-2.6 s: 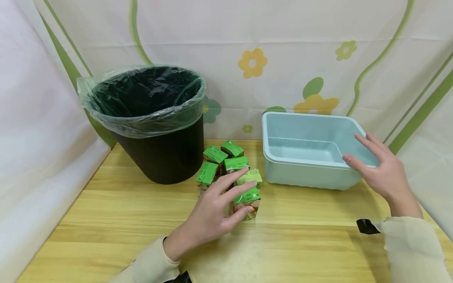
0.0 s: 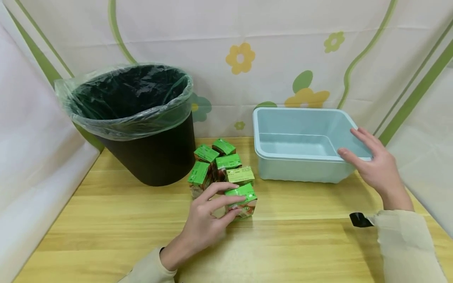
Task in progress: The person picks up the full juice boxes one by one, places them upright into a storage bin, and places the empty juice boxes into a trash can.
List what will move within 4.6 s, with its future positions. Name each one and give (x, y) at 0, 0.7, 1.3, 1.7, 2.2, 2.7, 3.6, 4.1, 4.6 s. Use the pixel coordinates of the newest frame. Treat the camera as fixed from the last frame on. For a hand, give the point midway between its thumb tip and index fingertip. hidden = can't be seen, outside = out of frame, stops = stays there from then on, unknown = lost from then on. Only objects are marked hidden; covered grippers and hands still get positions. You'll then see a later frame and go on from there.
green and red juice box: (243, 200) (249, 189) (260, 161) (264, 146) (269, 131) (274, 123) (287, 125) (289, 131) (293, 135)
left hand: (243, 206) (252, 195) (262, 162) (265, 144) (270, 125) (275, 114) (291, 113) (293, 114) (298, 122)

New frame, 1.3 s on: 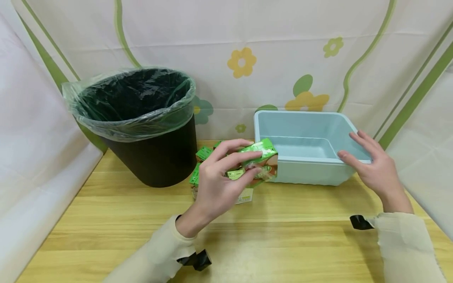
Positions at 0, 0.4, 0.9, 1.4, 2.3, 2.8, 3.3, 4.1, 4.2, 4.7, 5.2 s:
green and red juice box: (260, 161) (264, 147) (269, 132) (274, 125) (287, 128) (288, 133) (293, 137) (295, 147) (295, 149) (288, 148) (288, 148)
left hand: (262, 163) (265, 146) (270, 128) (275, 117) (291, 115) (293, 117) (298, 125) (296, 142) (296, 142) (299, 128) (292, 119)

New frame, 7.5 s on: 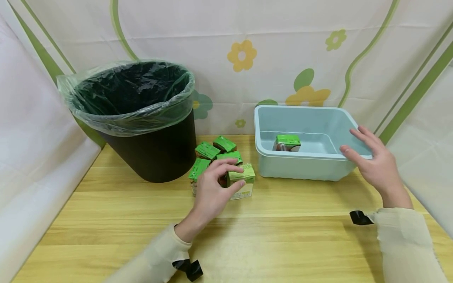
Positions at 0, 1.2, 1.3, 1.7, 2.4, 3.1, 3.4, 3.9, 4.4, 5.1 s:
yellow-green juice box: (241, 182) (244, 183) (244, 183) (245, 184) (250, 174) (248, 143) (254, 127) (268, 112) (281, 112) (286, 110)
left hand: (245, 178) (247, 182) (248, 181) (248, 182) (250, 173) (243, 139) (247, 124) (264, 105) (277, 102) (286, 99)

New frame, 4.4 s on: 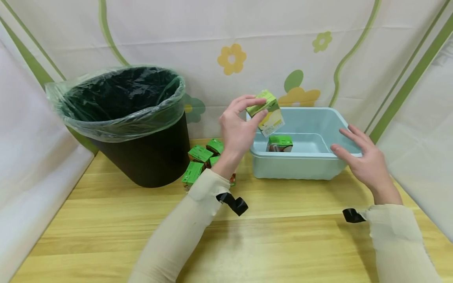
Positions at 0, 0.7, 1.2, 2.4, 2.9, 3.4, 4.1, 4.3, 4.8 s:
yellow-green juice box: (267, 113) (274, 111) (277, 116) (279, 132) (270, 134) stops
left hand: (266, 103) (276, 100) (280, 107) (282, 125) (284, 118) (287, 115) (278, 108) (266, 103) (242, 112)

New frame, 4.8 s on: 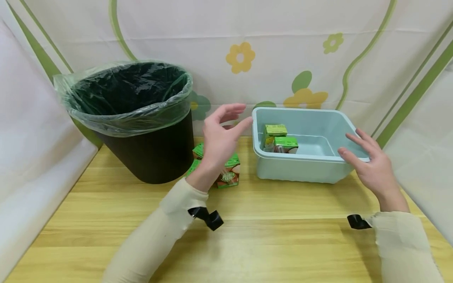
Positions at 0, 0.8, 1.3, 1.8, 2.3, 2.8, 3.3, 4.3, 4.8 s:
green and red juice box: (229, 171) (229, 171) (236, 170) (241, 170) (242, 170) (243, 171) (240, 155) (266, 119) (282, 130)
left hand: (250, 111) (240, 155) (241, 162) (245, 167) (244, 168) (245, 168) (240, 153) (265, 112) (282, 119)

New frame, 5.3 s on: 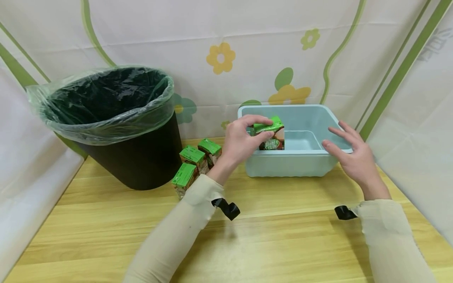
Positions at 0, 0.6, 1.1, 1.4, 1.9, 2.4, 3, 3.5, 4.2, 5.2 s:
green and red juice box: (270, 134) (273, 143) (274, 144) (272, 144) (262, 146) stops
left hand: (274, 128) (280, 140) (280, 141) (280, 141) (281, 141) (282, 141) (280, 136) (249, 104) (122, 79) (67, 111)

